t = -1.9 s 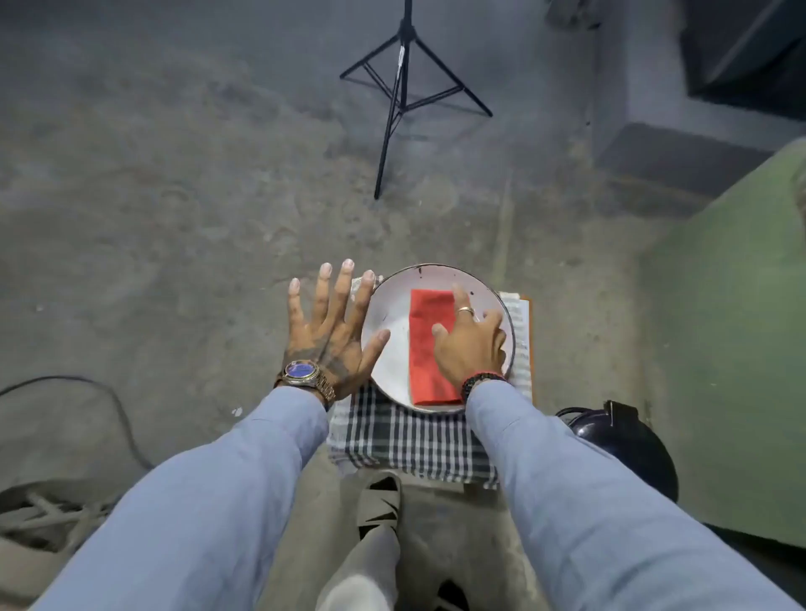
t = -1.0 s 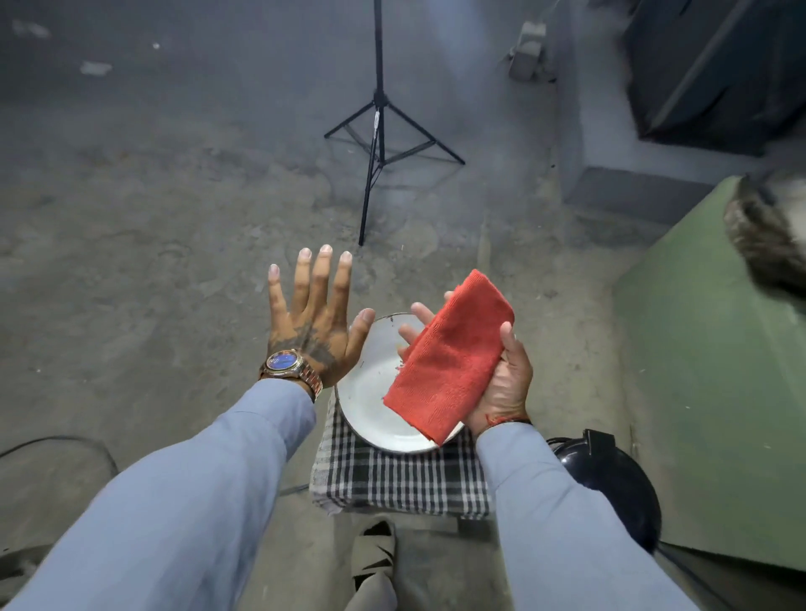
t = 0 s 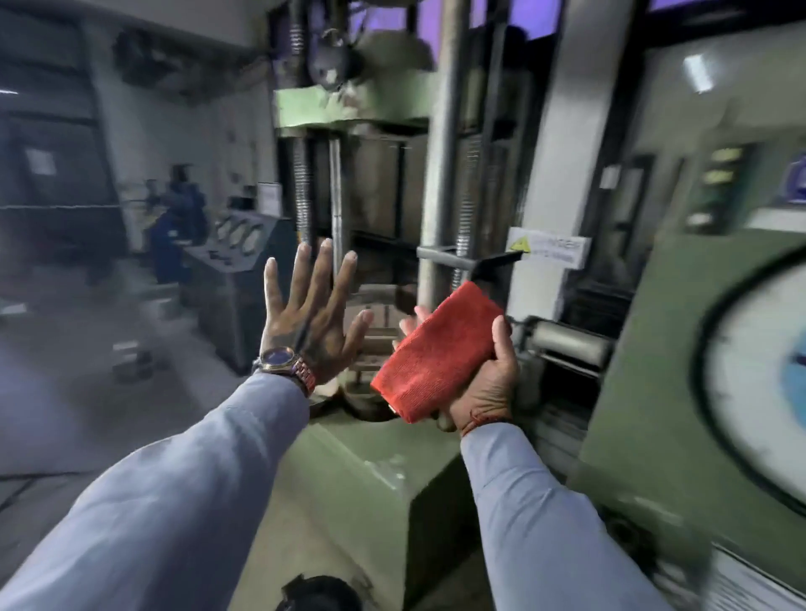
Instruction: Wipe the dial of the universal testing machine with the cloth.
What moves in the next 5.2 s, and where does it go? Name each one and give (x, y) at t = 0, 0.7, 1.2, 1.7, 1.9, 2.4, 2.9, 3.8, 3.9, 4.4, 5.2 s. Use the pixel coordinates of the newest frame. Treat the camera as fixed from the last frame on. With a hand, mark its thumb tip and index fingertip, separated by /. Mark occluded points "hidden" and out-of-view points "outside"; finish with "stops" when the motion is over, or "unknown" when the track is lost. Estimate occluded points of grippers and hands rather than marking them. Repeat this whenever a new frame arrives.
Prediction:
red cloth: (438, 352) outside outside outside outside outside outside outside outside outside outside
left hand: (384, 311)/(364, 255) outside outside outside/(803, 271) outside outside/(800, 274) outside outside outside outside outside
right hand: (503, 319)/(447, 315) outside outside outside outside outside outside outside outside outside outside

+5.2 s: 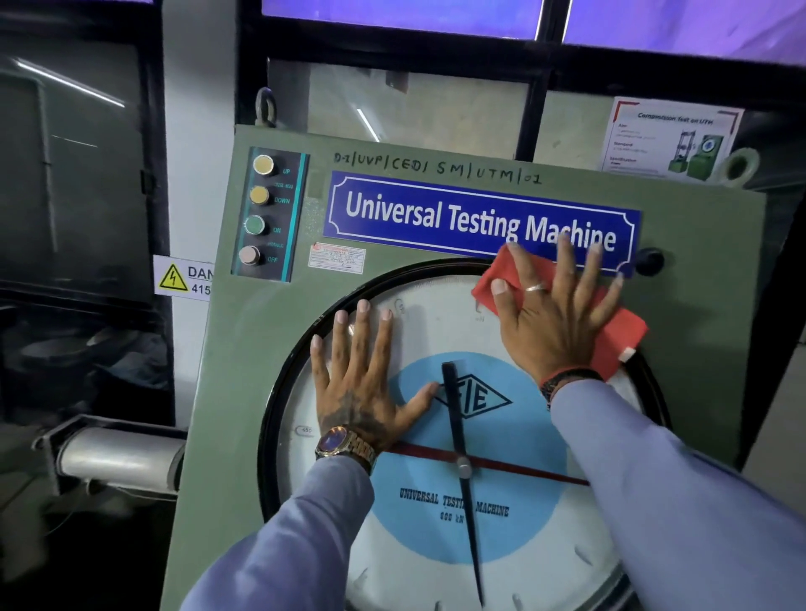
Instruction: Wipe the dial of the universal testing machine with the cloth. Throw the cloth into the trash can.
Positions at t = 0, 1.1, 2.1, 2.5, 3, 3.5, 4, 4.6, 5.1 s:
red cloth: (559, 311) (520, 295) (616, 359) (610, 345) (461, 340) outside hidden hidden hidden
left hand: (429, 379)/(380, 310) (415, 394)/(363, 326) (417, 397)/(364, 328) (419, 396)/(366, 326) (318, 331)/(246, 239) unknown
right hand: (492, 283)/(505, 243) (468, 276)/(482, 238) (585, 331)/(628, 314) (576, 319)/(594, 295) (531, 269)/(445, 270) outside unknown

